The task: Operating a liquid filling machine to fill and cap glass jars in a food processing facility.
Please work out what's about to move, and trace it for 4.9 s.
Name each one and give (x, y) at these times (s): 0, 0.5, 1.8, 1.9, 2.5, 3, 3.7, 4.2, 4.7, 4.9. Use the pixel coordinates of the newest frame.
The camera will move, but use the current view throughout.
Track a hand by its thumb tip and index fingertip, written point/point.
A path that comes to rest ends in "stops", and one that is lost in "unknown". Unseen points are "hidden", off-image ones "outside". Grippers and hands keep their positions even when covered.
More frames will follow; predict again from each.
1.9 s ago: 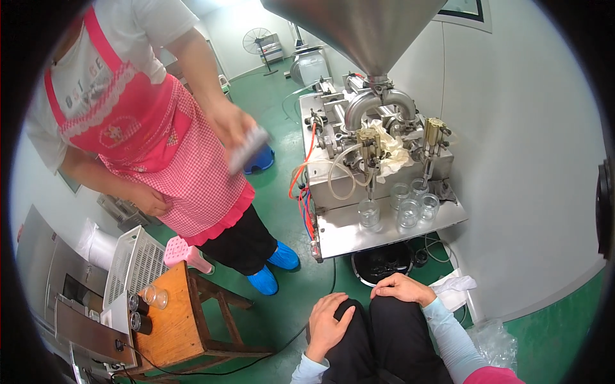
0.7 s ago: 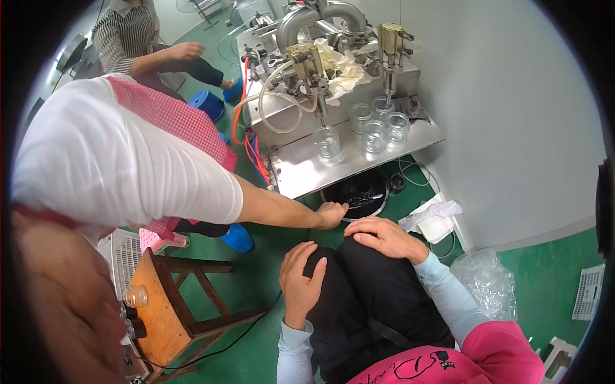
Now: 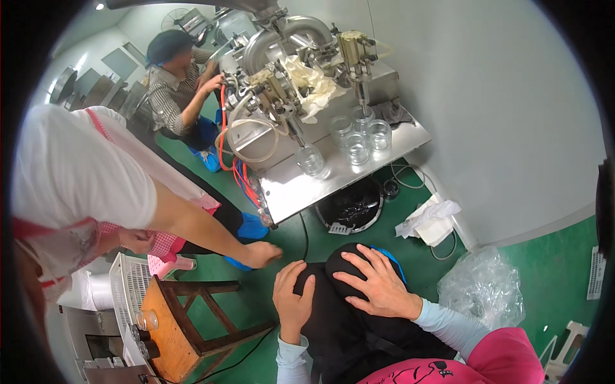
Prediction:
right hand: (350, 299)/(338, 275) (338, 281)/(330, 257) (334, 274)/(332, 256) (334, 273)/(333, 256) (336, 272)/(334, 255) (336, 272)/(335, 255) (338, 272)/(336, 254) (348, 262)/(342, 248) stops

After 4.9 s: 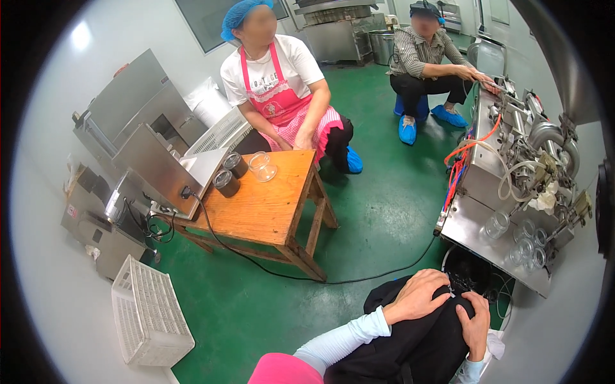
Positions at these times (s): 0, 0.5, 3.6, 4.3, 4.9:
left hand: (446, 296)/(447, 282) (441, 297)/(443, 283) (436, 295)/(438, 283) (447, 297)/(449, 283) (402, 221)/(384, 197)

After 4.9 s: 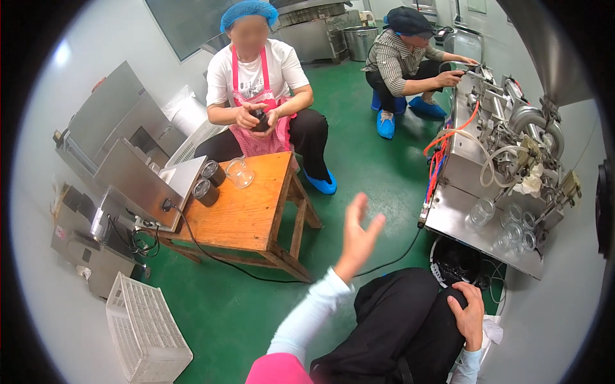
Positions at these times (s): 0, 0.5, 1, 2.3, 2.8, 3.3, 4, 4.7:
left hand: (383, 217)/(362, 194) (432, 307)/(438, 277) (432, 301)/(438, 283) unknown

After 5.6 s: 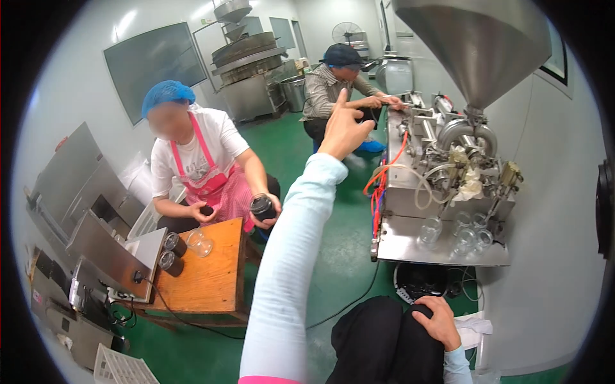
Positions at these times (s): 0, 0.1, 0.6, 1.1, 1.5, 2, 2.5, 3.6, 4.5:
left hand: (371, 130)/(362, 123) (397, 136)/(391, 126) (397, 318)/(395, 296) (398, 317)/(396, 296) unknown
right hand: (414, 314)/(419, 303) (417, 314)/(421, 303) (419, 314)/(424, 303) (421, 314)/(424, 302) (421, 314)/(424, 302) (420, 314)/(424, 303) (418, 314)/(422, 303) (414, 315)/(418, 304) (424, 292)/(432, 271)

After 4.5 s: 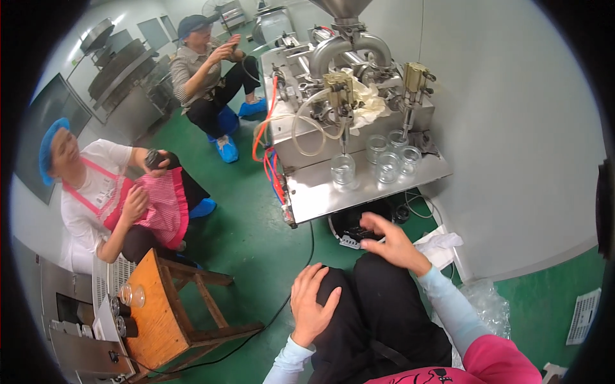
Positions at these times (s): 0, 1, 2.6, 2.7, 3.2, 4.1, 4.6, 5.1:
left hand: (337, 288)/(327, 269) (284, 223)/(283, 210) (349, 300)/(332, 280) (349, 300)/(332, 280) (346, 300)/(332, 279) (342, 291)/(330, 273) (341, 289)/(330, 271) unknown
right hand: (363, 244)/(363, 218) (338, 191)/(355, 163) (341, 189)/(355, 164) (341, 189)/(355, 164) (339, 191)/(355, 163) (358, 281)/(358, 264) (360, 278)/(359, 262) (358, 276)/(357, 256)

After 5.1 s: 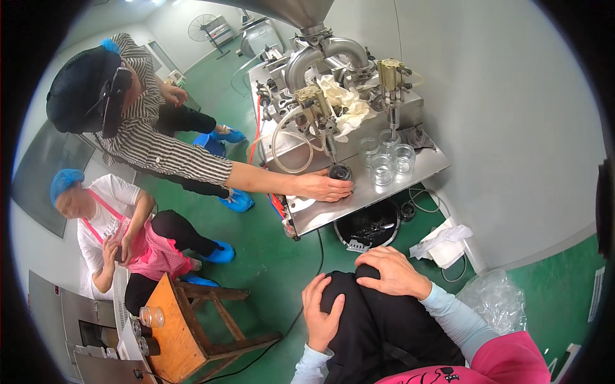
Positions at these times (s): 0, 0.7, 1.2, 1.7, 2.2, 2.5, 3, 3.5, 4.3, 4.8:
clear glass jar: (381, 170) (381, 170) (384, 168) (355, 179) (344, 177) stops
right hand: (361, 281)/(359, 261) (340, 198)/(342, 167) (380, 182)/(391, 151) (352, 190)/(355, 159) (339, 187)/(349, 156) (350, 206)/(359, 176) (350, 274)/(355, 265) (346, 189)/(348, 158) (354, 260)/(352, 257) (360, 254)/(358, 252)

